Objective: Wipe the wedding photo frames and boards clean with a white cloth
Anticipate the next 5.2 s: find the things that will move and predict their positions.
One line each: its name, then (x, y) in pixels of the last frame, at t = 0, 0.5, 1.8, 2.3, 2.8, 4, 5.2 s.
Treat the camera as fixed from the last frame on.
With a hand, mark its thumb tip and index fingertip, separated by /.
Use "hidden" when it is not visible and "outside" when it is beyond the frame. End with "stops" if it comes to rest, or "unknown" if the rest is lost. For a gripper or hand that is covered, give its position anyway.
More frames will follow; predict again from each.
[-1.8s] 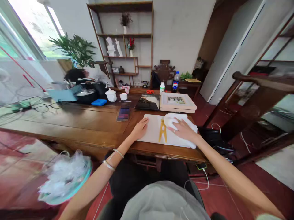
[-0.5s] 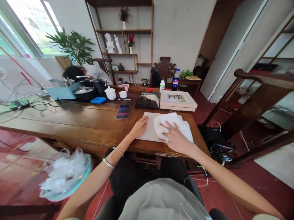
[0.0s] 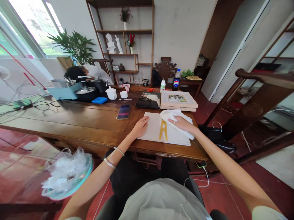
white cloth: (177, 122) (170, 118) (166, 118) (166, 129) (163, 130) (178, 119) (184, 135)
right hand: (168, 119)/(168, 121) (161, 115)/(163, 116) (155, 123)/(154, 121) (156, 133)/(155, 129) (152, 145)/(151, 140) (171, 116)/(172, 115) (186, 152)/(178, 152)

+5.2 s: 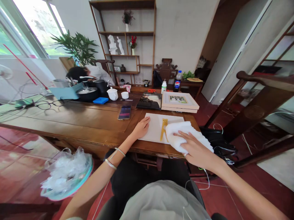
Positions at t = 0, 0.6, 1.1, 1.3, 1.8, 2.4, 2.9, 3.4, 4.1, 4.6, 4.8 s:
white cloth: (186, 136) (181, 118) (185, 136) (183, 123) (176, 137) (173, 126) (174, 123) (166, 133) (164, 124) (168, 126) (162, 117)
right hand: (187, 153)/(179, 153) (174, 124)/(173, 122) (180, 144)/(176, 142) (171, 124)/(171, 122) (173, 155)/(167, 152) (164, 137)/(160, 132) (164, 127)/(163, 126) (155, 152)/(152, 144) (152, 134)/(151, 128) (156, 123)/(158, 123) (152, 112)/(156, 115)

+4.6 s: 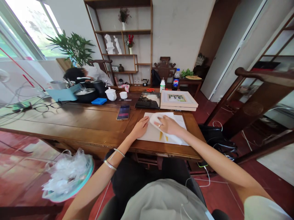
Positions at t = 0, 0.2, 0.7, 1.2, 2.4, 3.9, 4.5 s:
white cloth: (167, 125) (161, 116) (165, 115) (186, 126) (187, 140) (178, 122) (177, 124)
right hand: (155, 122)/(157, 122) (151, 111)/(154, 114) (155, 111)/(158, 115) (177, 128)/(175, 128) (188, 153)/(182, 155) (166, 127)/(166, 125) (168, 124)/(167, 121)

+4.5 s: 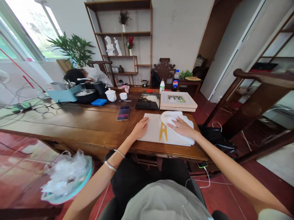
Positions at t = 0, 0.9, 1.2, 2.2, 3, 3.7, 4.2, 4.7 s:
white cloth: (177, 125) (172, 123) (169, 125) (164, 133) (155, 115) (187, 128) (182, 121) (185, 138)
right hand: (167, 125)/(167, 122) (162, 127)/(161, 125) (160, 133)/(156, 129) (153, 147)/(152, 143) (145, 109)/(149, 111) (179, 129)/(179, 131) (172, 123)/(173, 120) (183, 156)/(180, 158)

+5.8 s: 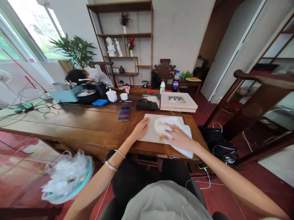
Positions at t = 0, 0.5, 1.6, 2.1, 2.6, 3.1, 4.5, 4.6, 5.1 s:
white cloth: (173, 132) (170, 127) (166, 137) (167, 120) (167, 134) (157, 116) (182, 129) (186, 137) (177, 120)
right hand: (163, 137)/(161, 133) (158, 138)/(157, 134) (155, 153)/(153, 149) (156, 122)/(154, 120) (157, 139)/(156, 136) (147, 112)/(150, 115) (175, 130)/(173, 129) (179, 141)/(177, 140) (168, 118)/(167, 118)

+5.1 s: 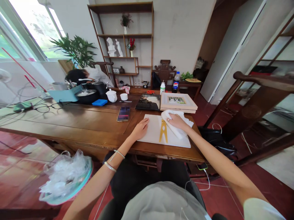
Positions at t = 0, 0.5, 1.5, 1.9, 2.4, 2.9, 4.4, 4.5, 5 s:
white cloth: (176, 121) (181, 123) (169, 135) (168, 118) (167, 130) (163, 124) (183, 129) (185, 136) (181, 121)
right hand: (168, 118)/(167, 119) (174, 120)/(174, 120) (163, 143)/(157, 139) (158, 122)/(156, 119) (160, 136)/(156, 133) (157, 135)/(152, 130) (177, 137)/(174, 136) (178, 150)/(174, 149) (174, 121)/(172, 119)

